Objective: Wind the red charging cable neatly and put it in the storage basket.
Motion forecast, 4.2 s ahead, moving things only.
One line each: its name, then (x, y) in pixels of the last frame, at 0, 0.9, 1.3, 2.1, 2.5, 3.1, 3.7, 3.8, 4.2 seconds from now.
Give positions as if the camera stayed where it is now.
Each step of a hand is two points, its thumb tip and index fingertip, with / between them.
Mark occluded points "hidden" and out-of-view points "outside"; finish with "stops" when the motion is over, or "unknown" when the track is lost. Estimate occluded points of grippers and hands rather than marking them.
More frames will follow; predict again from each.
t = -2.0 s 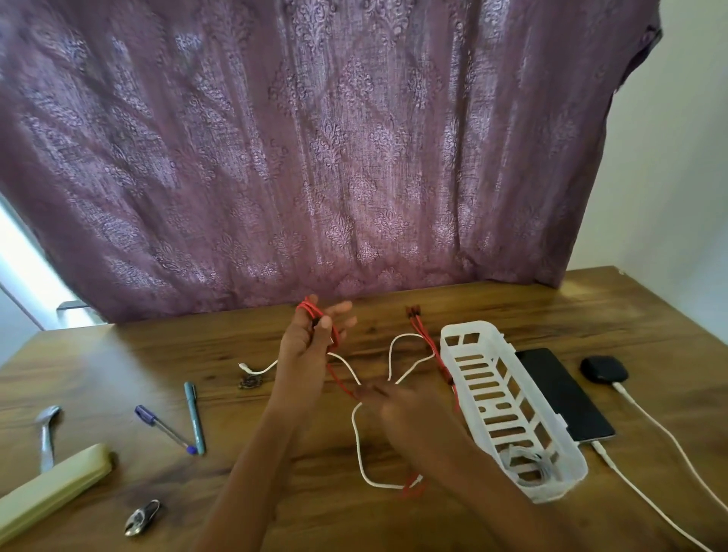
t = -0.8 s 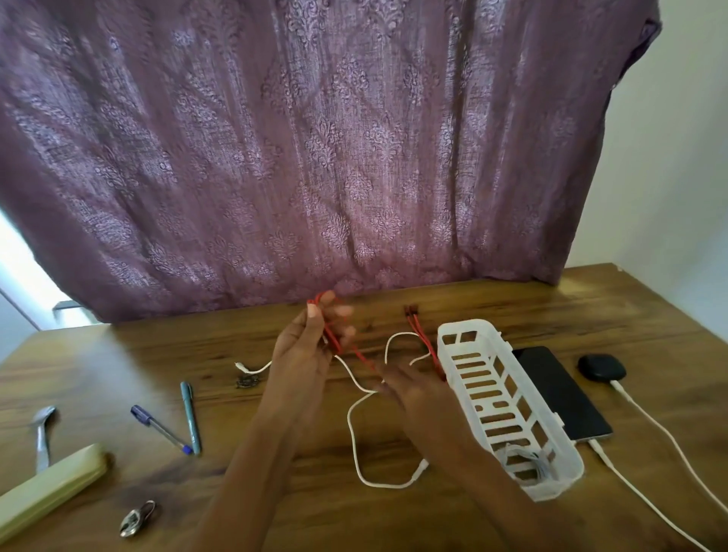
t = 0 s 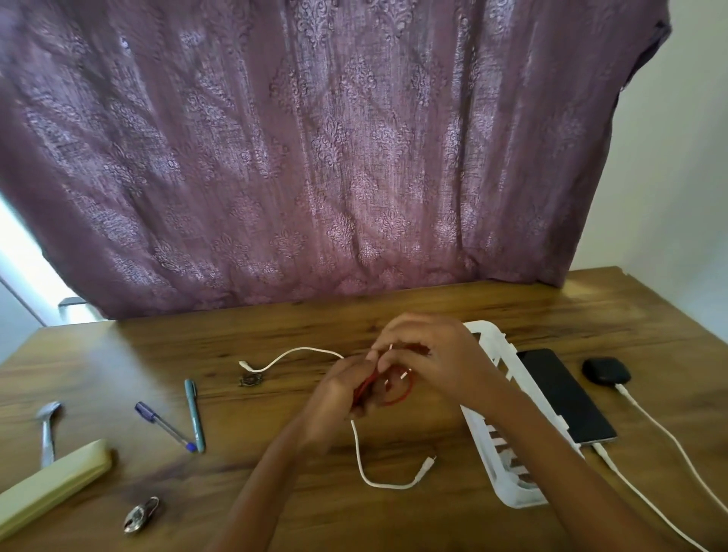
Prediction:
red charging cable: (375, 378) (389, 366) (388, 365) (386, 352) (378, 349) (366, 341) (340, 333) (340, 332) (330, 329)
left hand: (383, 348)/(391, 385) (373, 330)/(383, 352) (379, 329)/(401, 351) (373, 327)/(387, 335) (362, 321)/(375, 330) (345, 309)/(358, 329) (314, 301)/(332, 312) (312, 299)/(330, 312) (306, 299)/(323, 308)
right hand: (376, 356)/(371, 358) (393, 364)/(386, 336) (399, 373)/(403, 347) (410, 341)/(410, 362) (438, 321)/(429, 333) (404, 353)/(411, 338) (420, 357)/(405, 352) (437, 365)/(417, 365) (460, 370)/(437, 371)

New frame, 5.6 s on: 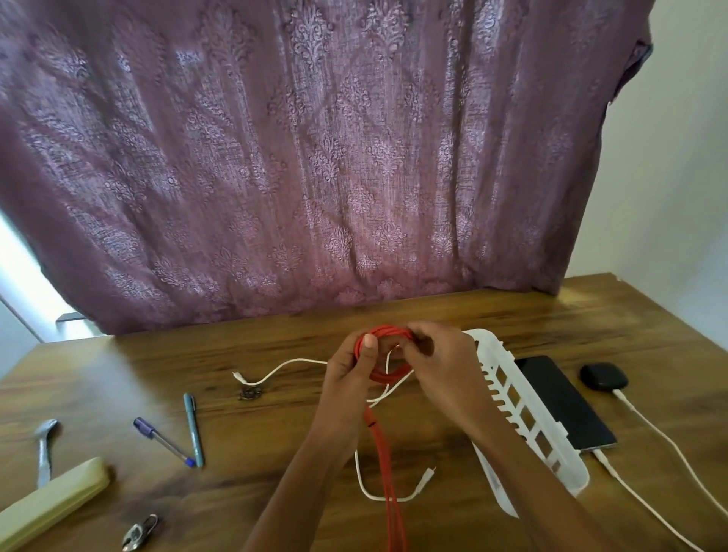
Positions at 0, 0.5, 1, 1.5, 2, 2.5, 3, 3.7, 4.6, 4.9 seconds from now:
red charging cable: (384, 354) (398, 347) (412, 341) (392, 348) (400, 340) (407, 344) (415, 334) (399, 332) (380, 327) (362, 334)
left hand: (378, 336)/(399, 335) (400, 348)/(406, 299) (404, 318)/(422, 306) (377, 310)/(384, 313) (388, 315)/(390, 307) (399, 320)/(412, 310) (401, 305)/(412, 295) (378, 316)/(389, 298) (363, 301)/(370, 293) (346, 310)/(356, 300)
right hand: (399, 334)/(391, 325) (402, 324)/(416, 310) (410, 298)/(398, 312) (394, 334)/(404, 328) (417, 340)/(402, 326) (412, 316)/(412, 335) (433, 288)/(444, 319) (419, 309)/(422, 312) (434, 290)/(422, 283) (457, 259)/(440, 254)

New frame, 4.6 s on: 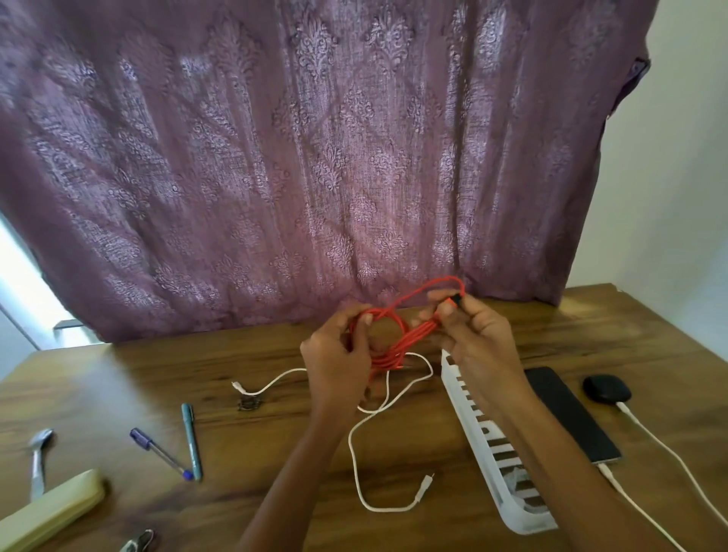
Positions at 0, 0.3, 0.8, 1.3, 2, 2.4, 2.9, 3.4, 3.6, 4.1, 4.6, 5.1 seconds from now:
red charging cable: (382, 339) (364, 346) (375, 329) (386, 335) (421, 340) (417, 350) (397, 343) (399, 350) (410, 361) (412, 353) (393, 351) (360, 340)
left hand: (365, 312)/(372, 304) (348, 321)/(357, 311) (354, 309)/(361, 302) (363, 316)/(369, 304) (408, 350)/(425, 301) (419, 329)/(422, 316) (394, 316)/(392, 313) (394, 324)/(397, 316) (407, 335)/(413, 327) (407, 327)/(410, 315) (377, 322)/(384, 314) (355, 318)/(354, 310)
right hand: (438, 302)/(425, 295) (460, 271)/(443, 266) (434, 317)/(434, 315) (392, 326)/(397, 297) (413, 319)/(431, 309) (413, 313)/(424, 300) (413, 344)/(417, 334) (405, 335)/(414, 353) (422, 318)/(434, 346) (439, 316)/(434, 333) (426, 323)/(430, 319) (458, 289)/(441, 288)

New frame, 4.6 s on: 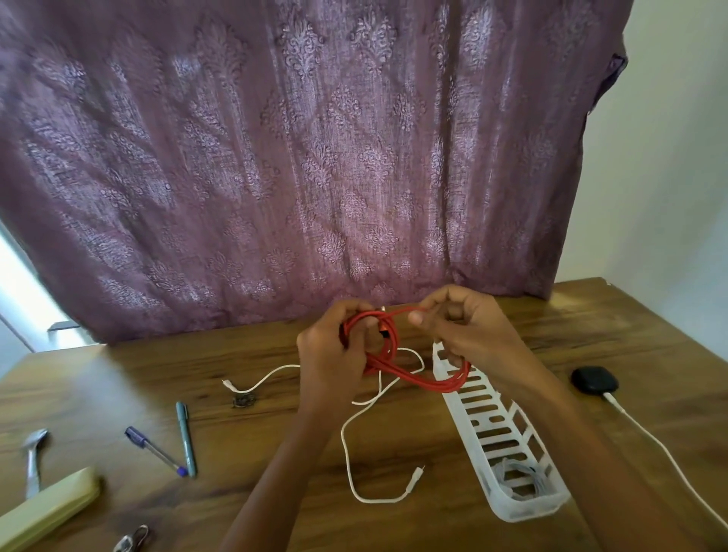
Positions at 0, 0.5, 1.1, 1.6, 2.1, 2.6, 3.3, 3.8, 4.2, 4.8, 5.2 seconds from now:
red charging cable: (380, 344) (348, 334) (367, 330) (382, 336) (401, 336) (392, 337) (396, 333) (399, 336) (386, 348) (377, 339) (385, 342)
left hand: (365, 316)/(371, 308) (343, 313)/(342, 305) (353, 313)/(352, 309) (363, 320)/(371, 281) (397, 333)/(405, 306) (380, 330)/(390, 331) (391, 342)/(403, 342) (380, 353)/(397, 350) (365, 343)/(368, 331) (363, 339)/(364, 304) (373, 349)/(384, 326)
right hand: (411, 315)/(416, 312) (442, 283)/(426, 282) (363, 323)/(380, 290) (388, 330)/(396, 308) (407, 319)/(424, 310) (397, 331)/(409, 331) (395, 340)/(386, 348) (399, 339)/(383, 348) (396, 329)/(390, 348) (412, 320)/(410, 332) (424, 317)/(429, 307)

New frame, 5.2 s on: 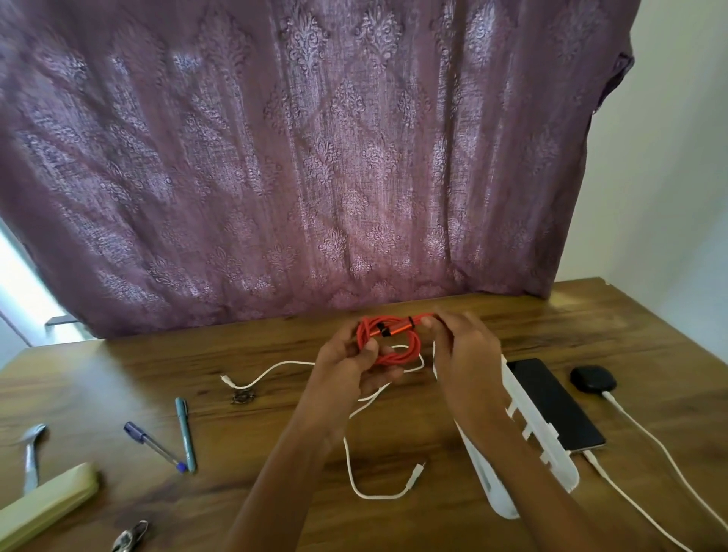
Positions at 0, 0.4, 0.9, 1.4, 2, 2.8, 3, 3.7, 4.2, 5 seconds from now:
red charging cable: (388, 339) (387, 340) (391, 347) (396, 346) (395, 348) (405, 360) (406, 359) (405, 362) (388, 356) (392, 357)
left hand: (376, 345)/(388, 323) (374, 347)/(376, 316) (387, 350)/(378, 310) (388, 325)/(397, 323) (389, 330)/(394, 320) (405, 347)/(415, 341) (404, 342)/(409, 336) (404, 344)/(414, 344) (383, 342)/(394, 343) (390, 344)/(396, 349)
right hand: (428, 314)/(433, 304) (402, 333)/(401, 340) (403, 327)/(392, 316) (414, 331)/(400, 333) (395, 358)/(404, 312) (405, 349)/(402, 349) (403, 347)/(404, 352) (413, 353)/(408, 349) (396, 365)/(387, 349) (414, 363)/(397, 358)

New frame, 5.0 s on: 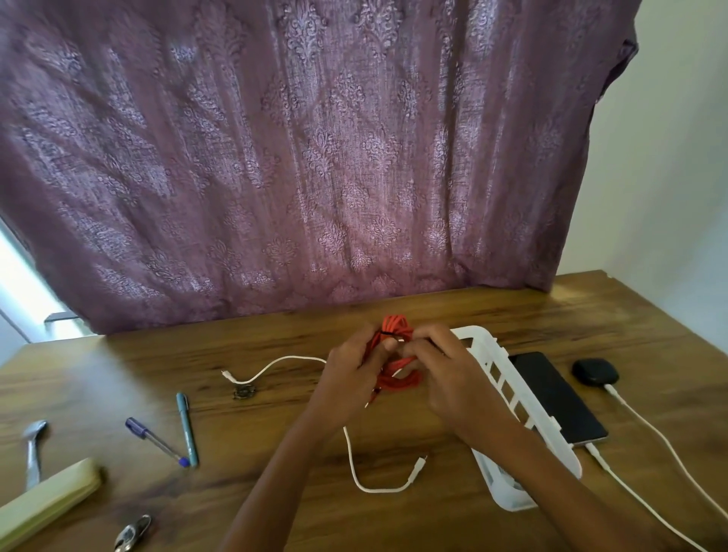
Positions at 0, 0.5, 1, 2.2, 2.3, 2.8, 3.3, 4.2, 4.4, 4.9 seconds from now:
red charging cable: (394, 352) (393, 360) (383, 342) (401, 347) (405, 346) (415, 336) (413, 346) (412, 340) (428, 352) (501, 381)
left hand: (392, 339)/(398, 344) (388, 343)/(402, 342) (370, 330)/(382, 330) (379, 343)/(392, 345) (387, 339)/(390, 347) (406, 322)/(401, 337) (396, 332)/(409, 344) (394, 328)/(405, 333) (412, 340)/(423, 343) (485, 388)/(487, 364)
right hand: (415, 358)/(398, 353) (441, 344)/(426, 363) (421, 357)/(421, 354) (418, 349)/(449, 334) (422, 349)/(447, 335) (423, 338)/(456, 326) (422, 345)/(415, 337) (442, 333)/(420, 332) (462, 351)/(448, 343) (521, 366)/(518, 373)

